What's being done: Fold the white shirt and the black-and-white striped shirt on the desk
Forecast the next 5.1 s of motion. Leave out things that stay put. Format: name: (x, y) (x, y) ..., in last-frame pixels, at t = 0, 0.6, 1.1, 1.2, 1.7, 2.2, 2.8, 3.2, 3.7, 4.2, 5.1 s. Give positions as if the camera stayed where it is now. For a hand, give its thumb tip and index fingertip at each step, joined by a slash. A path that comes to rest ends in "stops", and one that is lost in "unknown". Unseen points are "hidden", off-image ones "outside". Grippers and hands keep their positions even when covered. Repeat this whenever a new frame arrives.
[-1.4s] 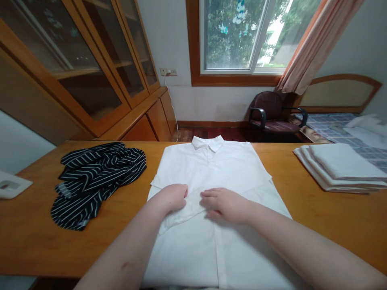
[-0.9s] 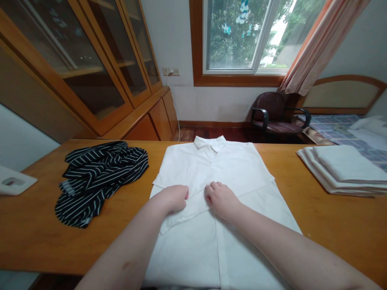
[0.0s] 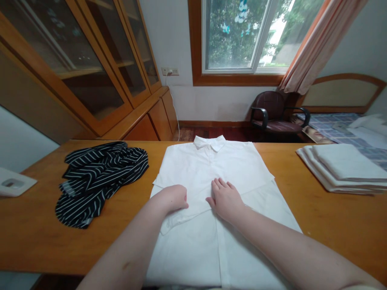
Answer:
left hand: (184, 207)/(184, 206) (184, 209)/(184, 208) (184, 208)/(182, 208) (190, 196)/(185, 198) (185, 171)/(176, 161) (175, 166)/(165, 159) (183, 170)/(175, 160) (201, 150)/(197, 145) (207, 149)/(205, 146) (206, 146)/(202, 141) (211, 156)/(207, 147)
right hand: (208, 198)/(213, 181) (202, 207)/(198, 187) (242, 167)/(244, 158) stops

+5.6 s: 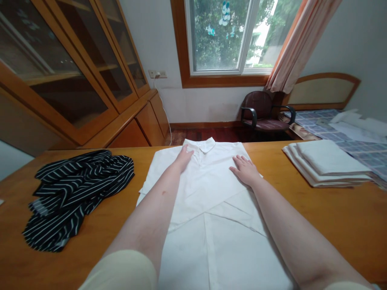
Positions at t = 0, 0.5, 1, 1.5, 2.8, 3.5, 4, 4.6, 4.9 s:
white collared shirt: (206, 209) (206, 209) (207, 210) (207, 210) (208, 222) (211, 208) (211, 211) stops
left hand: (194, 152)/(190, 144) (167, 163)/(160, 156) (162, 156)/(154, 155) (162, 158)/(156, 153) (153, 210)/(163, 192) (166, 175)/(173, 165) (151, 168)/(155, 167) (157, 168)/(156, 167) (160, 174)/(156, 176)
right hand: (231, 167)/(234, 158) (230, 165)/(233, 158) (245, 150)/(249, 149) (242, 150)/(246, 144) (262, 198)/(250, 188) (252, 167)/(245, 163) (268, 164)/(263, 162) (257, 163)/(260, 166) (260, 166)/(262, 172)

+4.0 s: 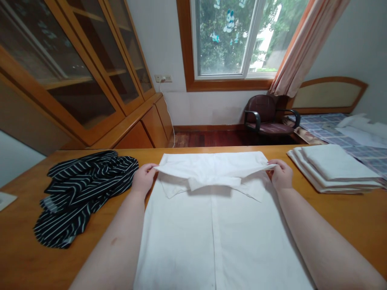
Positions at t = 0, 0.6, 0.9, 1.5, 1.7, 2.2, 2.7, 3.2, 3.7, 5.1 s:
left hand: (155, 169)/(159, 168) (162, 169)/(160, 168) (164, 175)/(160, 176) (157, 189)/(151, 188) (161, 174)/(157, 176) (159, 171)/(158, 170) (161, 177)/(158, 174) (163, 170)/(160, 156) (161, 171)/(160, 160) (185, 188)/(183, 169)
right hand: (272, 168)/(266, 165) (261, 166)/(264, 170) (264, 169)/(266, 175) (264, 176)/(266, 176) (261, 167)/(264, 172) (264, 168)/(265, 173) (261, 173)/(264, 176) (255, 166)/(258, 158) (258, 167)/(257, 159) (237, 180)/(237, 166)

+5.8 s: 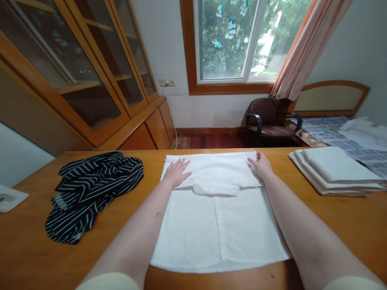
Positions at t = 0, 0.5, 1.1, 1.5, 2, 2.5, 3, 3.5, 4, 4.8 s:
right hand: (248, 159)/(256, 153) (254, 153)/(257, 152) (256, 158)/(260, 148) (251, 163)/(251, 156) (239, 168)/(243, 158) (234, 178)/(235, 168) (231, 197)/(227, 189) (236, 184)/(234, 186) (231, 194)/(233, 193) (235, 190)/(235, 194)

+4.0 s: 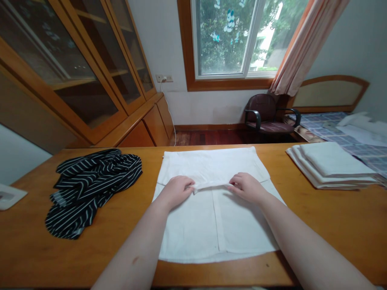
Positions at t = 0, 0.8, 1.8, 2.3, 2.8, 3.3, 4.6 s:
left hand: (191, 188)/(196, 187) (195, 187)/(197, 189) (193, 185)/(197, 182) (204, 195)/(204, 191) (196, 190)/(199, 190) (193, 191)/(204, 188) (197, 169)/(190, 159)
right hand: (229, 189)/(231, 188) (232, 185)/(233, 189) (233, 184)/(231, 184) (229, 193)/(230, 189) (233, 189)/(233, 192) (233, 188)/(226, 189) (226, 191)/(216, 179)

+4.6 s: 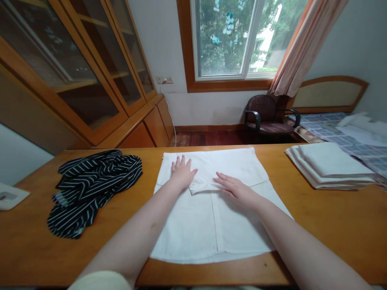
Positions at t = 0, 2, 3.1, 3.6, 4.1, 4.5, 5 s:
white collared shirt: (214, 201) (217, 188) (217, 186) stops
left hand: (197, 169)/(190, 160) (203, 201)/(210, 185) (211, 207)/(211, 187) (226, 229)/(230, 210) (231, 242)/(230, 211) unknown

